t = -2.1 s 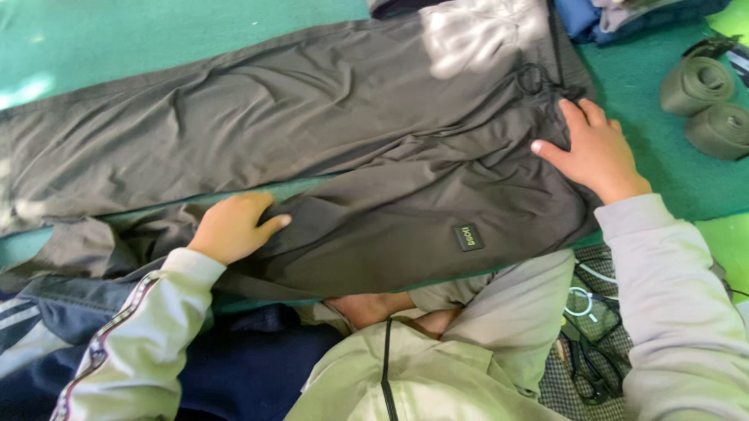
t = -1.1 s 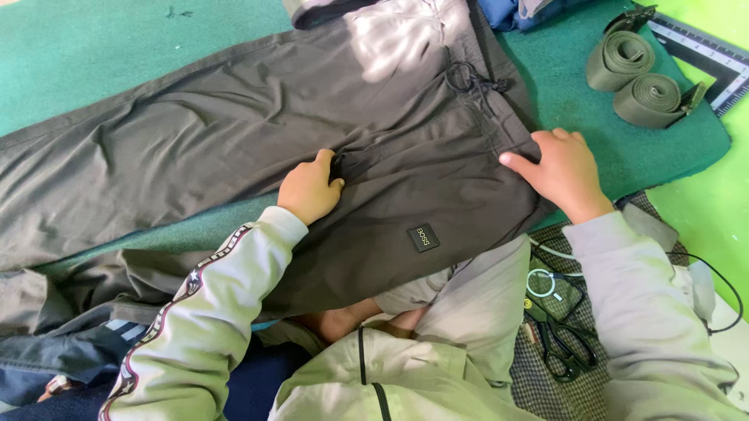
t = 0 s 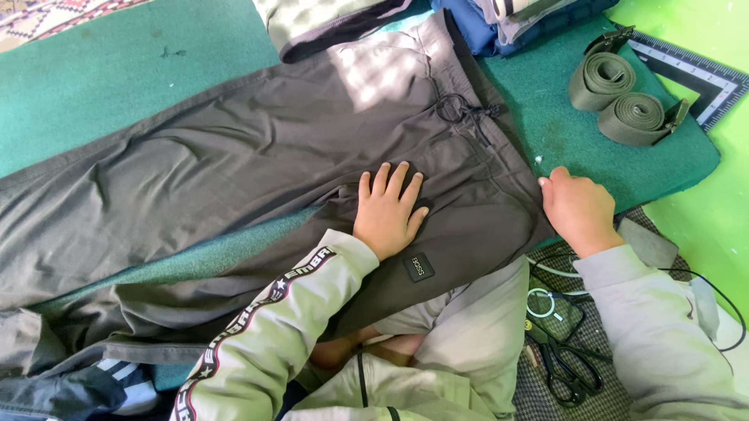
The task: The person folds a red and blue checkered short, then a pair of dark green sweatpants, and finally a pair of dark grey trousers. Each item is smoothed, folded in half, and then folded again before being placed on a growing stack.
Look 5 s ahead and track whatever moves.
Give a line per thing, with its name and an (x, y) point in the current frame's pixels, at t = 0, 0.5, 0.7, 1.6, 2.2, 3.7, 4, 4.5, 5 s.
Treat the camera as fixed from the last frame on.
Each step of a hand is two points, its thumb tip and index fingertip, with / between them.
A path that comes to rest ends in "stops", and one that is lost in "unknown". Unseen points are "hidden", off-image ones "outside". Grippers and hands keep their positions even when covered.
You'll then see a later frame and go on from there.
dark grey trousers: (272, 184) (278, 193) (276, 187) (259, 190) (223, 153) (222, 178) stops
left hand: (424, 212)/(418, 174) (419, 216)/(427, 183) (417, 302)/(415, 251) (178, 298)/(177, 285) (131, 111)/(100, 116) (346, 223)/(336, 200) (345, 228)/(352, 218) (346, 233)/(346, 235) (345, 232)/(345, 233)
right hand: (542, 182)/(560, 188) (490, 272)/(481, 211) (517, 264)/(466, 219) (531, 212)/(528, 179) (435, 23)/(450, 10) (413, 111)/(418, 99) (413, 99)/(421, 82) (403, 92)/(400, 85) (415, 55)/(417, 51)

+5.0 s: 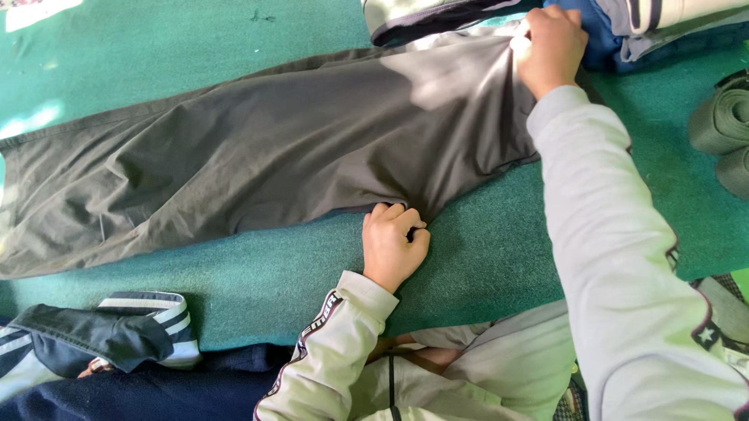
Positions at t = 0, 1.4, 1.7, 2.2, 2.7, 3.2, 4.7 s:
dark grey trousers: (298, 152) (303, 136) (307, 135) (310, 139) (291, 139) (247, 152) (251, 141)
left hand: (418, 229)/(419, 230) (278, 191)/(252, 171) (277, 196)/(249, 165) (278, 193)/(249, 163) (284, 191)/(259, 156) (166, 181)/(164, 180) (179, 177)/(151, 167)
right hand: (519, 44)/(522, 40) (495, 47)/(513, 8) (472, 45)/(492, 21) (366, 85)/(396, 48) (205, 149)/(216, 111) (187, 134)/(186, 112) (177, 183)/(132, 146)

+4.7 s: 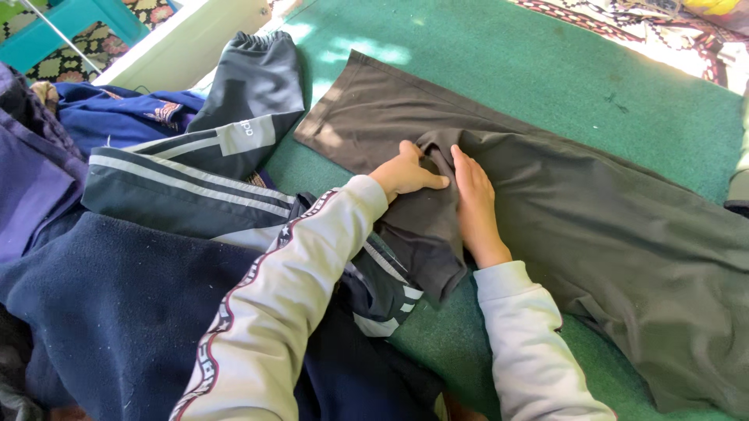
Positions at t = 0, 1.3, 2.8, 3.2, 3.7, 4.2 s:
dark grey trousers: (609, 240) (641, 240) (603, 237) (621, 253) (621, 253) (635, 262)
left hand: (445, 184)/(420, 156) (340, 99)/(322, 89) (512, 205)/(509, 163) (542, 242)/(542, 192) (632, 337)/(649, 299) (667, 410)/(663, 382)
right hand: (447, 191)/(454, 147) (521, 147)/(535, 148) (688, 268)/(722, 244) (733, 307)/outside (703, 379)/outside (691, 409)/(716, 415)

